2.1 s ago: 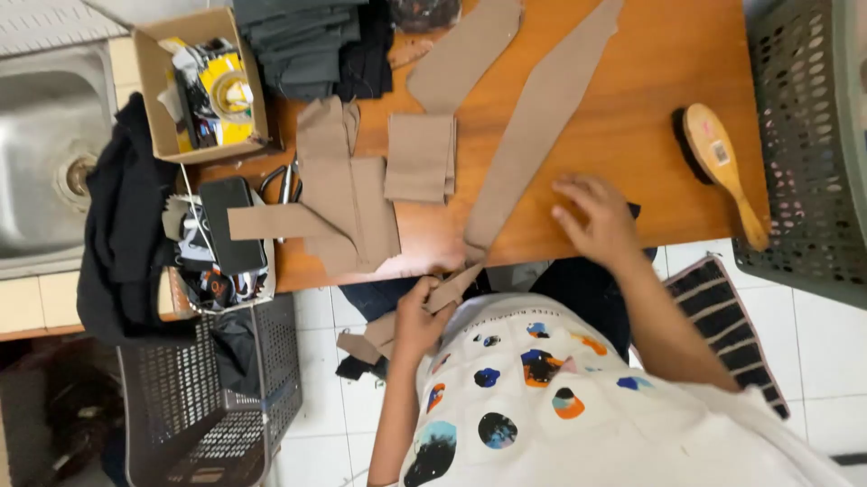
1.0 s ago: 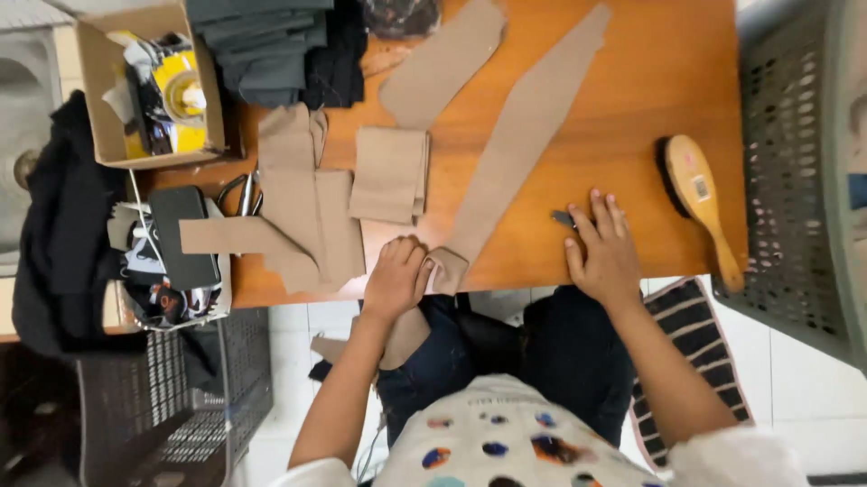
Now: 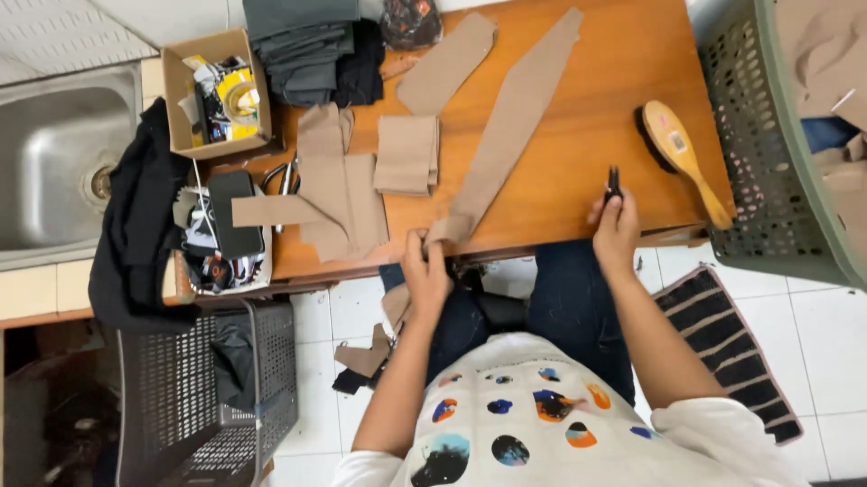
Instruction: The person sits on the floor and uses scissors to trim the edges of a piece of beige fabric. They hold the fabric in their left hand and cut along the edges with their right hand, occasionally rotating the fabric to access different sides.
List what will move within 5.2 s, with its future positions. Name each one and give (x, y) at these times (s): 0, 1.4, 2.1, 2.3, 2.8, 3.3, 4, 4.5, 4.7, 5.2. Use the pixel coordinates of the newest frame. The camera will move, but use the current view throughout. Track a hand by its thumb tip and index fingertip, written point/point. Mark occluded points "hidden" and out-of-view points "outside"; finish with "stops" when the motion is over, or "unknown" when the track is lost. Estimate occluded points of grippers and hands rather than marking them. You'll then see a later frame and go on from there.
long beige fabric strip: (494, 156) (530, 288) (511, 276) (530, 293) (548, 300) (583, 282) (537, 290) (510, 292) (476, 265) (440, 245)
black thread snips: (612, 187) (700, 255) (559, 311) (567, 297) (593, 268) (637, 245) (656, 288) (651, 311) (598, 324) (613, 332)
left hand: (430, 242)/(431, 238) (191, 415)/(169, 386) (517, 322)/(517, 332) (516, 338)/(497, 366) (492, 378)/(487, 394) (499, 377)/(491, 387) (500, 302)/(531, 257) (434, 240)/(441, 225) (428, 223)/(422, 199) (376, 239)/(424, 178)
right hand: (619, 198)/(603, 189) (733, 205)/(740, 199) (530, 306)/(555, 305) (545, 278)/(566, 277) (594, 242)/(595, 231) (625, 222)/(620, 205) (553, 295)/(590, 265) (566, 335)/(596, 304) (549, 347)/(566, 331) (564, 336)/(584, 339)

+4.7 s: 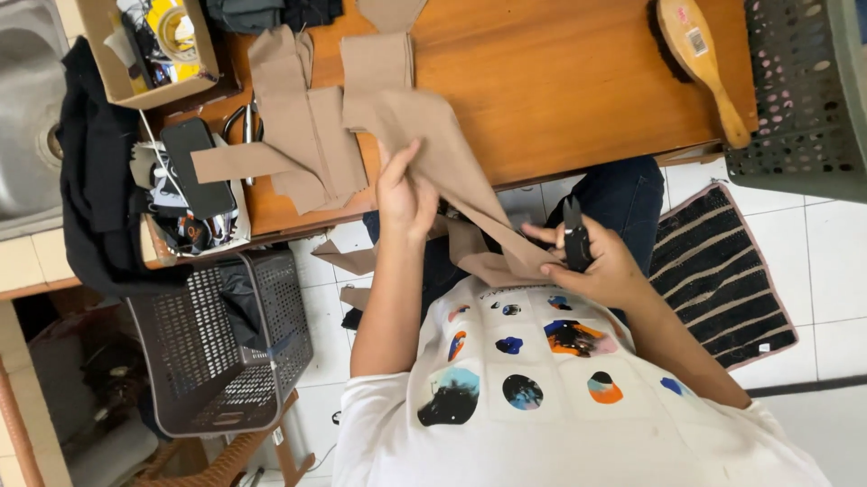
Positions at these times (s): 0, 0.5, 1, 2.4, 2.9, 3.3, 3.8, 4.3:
long beige fabric strip: (461, 183) (413, 163) (467, 182) (481, 224) (488, 230) (498, 239) (489, 229) (486, 240)
black thread snips: (576, 237) (598, 244) (601, 233) (632, 214) (611, 218) (600, 220) (644, 212) (611, 211)
left hand: (404, 140)/(396, 112) (335, 160)/(384, 80) (349, 119)/(383, 104) (455, 212)/(502, 188) (472, 222)/(510, 189) (485, 236)/(519, 196) (447, 193)/(504, 179) (442, 208)/(488, 172)
right hand: (542, 267)/(560, 249) (559, 254)/(579, 256) (549, 264)/(582, 246) (584, 222)/(616, 224) (560, 246)/(592, 240) (544, 244)/(585, 245) (590, 215)/(621, 231) (578, 225)/(590, 229)

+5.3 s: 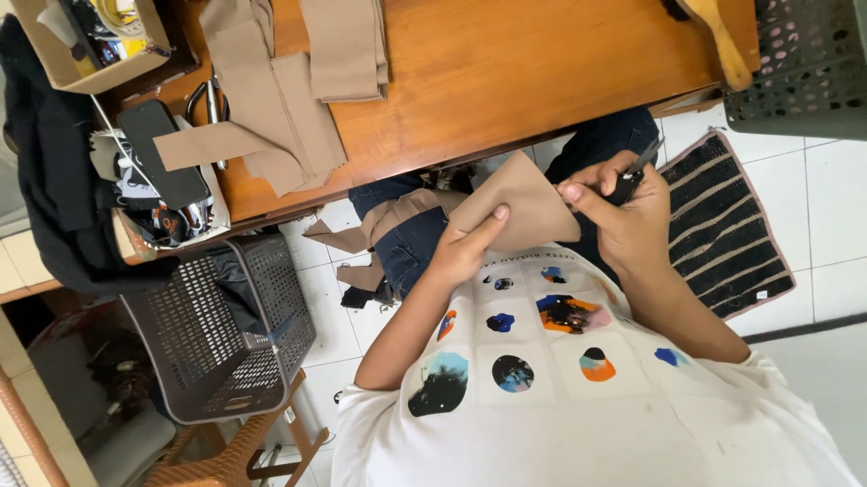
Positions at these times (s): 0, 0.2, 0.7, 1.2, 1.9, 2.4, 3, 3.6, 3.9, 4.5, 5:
long beige fabric strip: (522, 206) (513, 203) (474, 196) (462, 204) (461, 201) (471, 200) (482, 218) (469, 178) (466, 163) (494, 180) (469, 174)
black thread snips: (631, 176) (630, 172) (700, 151) (592, 197) (601, 194) (681, 154) (720, 144) (585, 208) (587, 203) (594, 163) (688, 132)
left hand: (498, 212)/(514, 183) (487, 210)/(497, 181) (439, 201)/(470, 173) (417, 195)/(459, 174) (429, 194)/(484, 175) (465, 228)/(496, 196) (489, 278)/(500, 275) (485, 213)/(510, 158) (475, 192)/(481, 134) (494, 227)/(500, 181) (471, 222)/(477, 184)
right hand: (563, 185)/(606, 193) (568, 182)/(608, 190) (663, 134)/(687, 149) (536, 228)/(579, 228) (539, 224)/(584, 221) (627, 151)/(654, 169) (662, 128)/(673, 120) (528, 236)/(574, 234) (535, 229)/(576, 230) (534, 191)/(584, 190) (639, 128)/(663, 142)

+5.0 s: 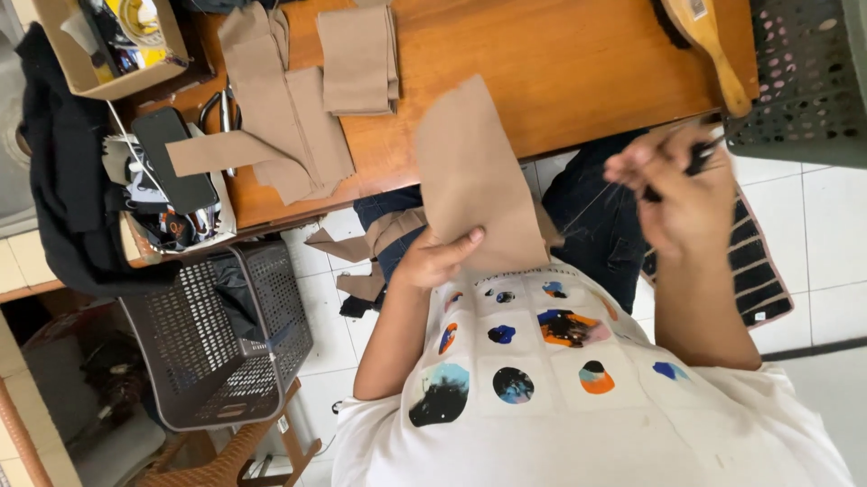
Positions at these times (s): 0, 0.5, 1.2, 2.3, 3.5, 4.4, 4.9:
long beige fabric strip: (477, 189) (365, 203) (446, 209) (488, 193) (367, 267) (289, 233) (335, 186)
black thread snips: (694, 157) (803, 164) (661, 174) (613, 182) (761, 175) (646, 188) (526, 219)
left hand: (478, 236)/(484, 199) (355, 225)/(349, 163) (446, 241)/(466, 203) (490, 219)/(484, 200) (251, 292)/(238, 252) (230, 252)/(249, 209) (197, 166)/(208, 125)
right hand: (646, 151)/(669, 165) (797, 123)/(820, 134) (601, 183)/(635, 195) (544, 195)/(593, 206) (729, 163)/(745, 171) (600, 165)/(621, 189) (476, 242)/(519, 243)

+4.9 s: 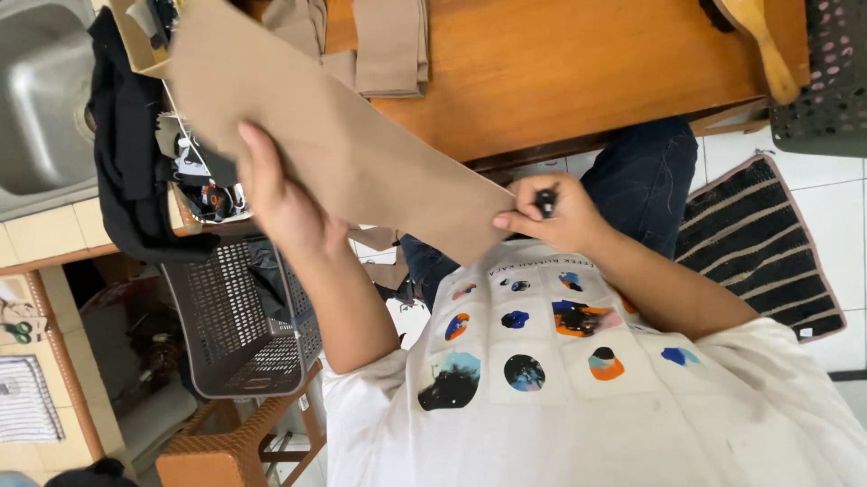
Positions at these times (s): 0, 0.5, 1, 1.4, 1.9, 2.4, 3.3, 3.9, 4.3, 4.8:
long beige fabric strip: (359, 156) (528, 188) (509, 195) (500, 195) (496, 193) (508, 203) (506, 213) (513, 217) (515, 225) (517, 234)
black thread snips: (546, 200) (608, 147) (603, 166) (614, 159) (609, 189) (629, 175) (637, 173) (626, 173) (657, 155) (696, 129)
left hand: (234, 126)/(246, 90) (524, 212)/(540, 201) (490, 203)/(502, 172) (472, 197)/(484, 168) (456, 213)/(455, 206) (490, 218)/(497, 194) (489, 226)/(503, 203) (478, 242)/(493, 227) (479, 255)/(492, 245) (499, 274)/(506, 267)
right hand: (494, 221)/(537, 224) (550, 152)/(592, 169) (541, 190)/(592, 192) (550, 173)/(598, 185) (545, 212)/(591, 213) (562, 191)/(609, 196) (579, 170)/(615, 193) (556, 191)/(606, 201) (585, 164)/(634, 183) (651, 112)/(675, 139)

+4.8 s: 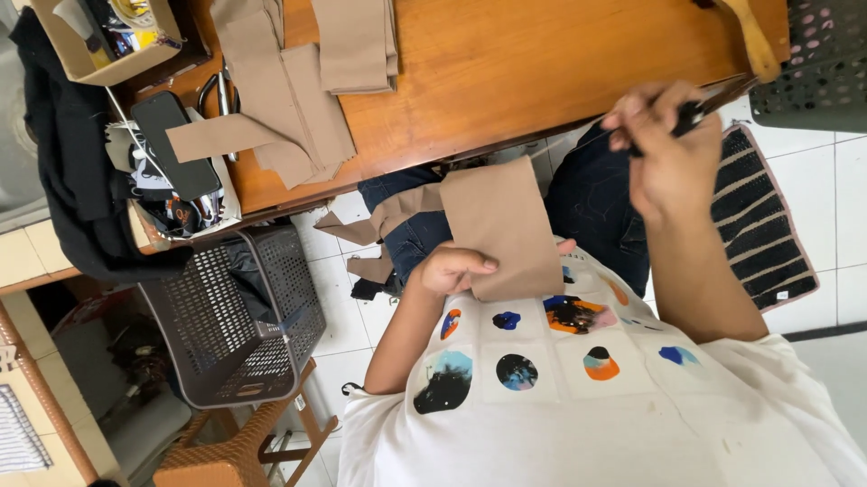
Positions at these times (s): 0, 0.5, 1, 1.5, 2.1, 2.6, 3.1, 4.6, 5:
long beige fabric strip: (501, 230) (466, 231) (447, 236) (426, 192) (437, 211) (461, 226) (459, 243) (463, 230) (480, 213)
black thread snips: (681, 118) (814, 73) (811, 88) (798, 104) (586, 188) (564, 169) (553, 185) (635, 176) (595, 146)
left hand: (485, 271)/(492, 265) (438, 291)/(471, 276) (419, 278)/(435, 264) (373, 261)/(414, 176) (430, 282)/(515, 206) (451, 303)/(521, 243) (449, 313)/(509, 297) (396, 240)/(482, 221) (486, 192)/(497, 161)
right hand: (634, 101)/(660, 129) (805, 24)/(814, 49) (798, 37)/(812, 86) (753, 70)/(779, 110) (515, 206)/(574, 199) (512, 135)/(551, 174) (493, 214)/(541, 201) (537, 145)/(589, 181) (535, 120)/(566, 160)

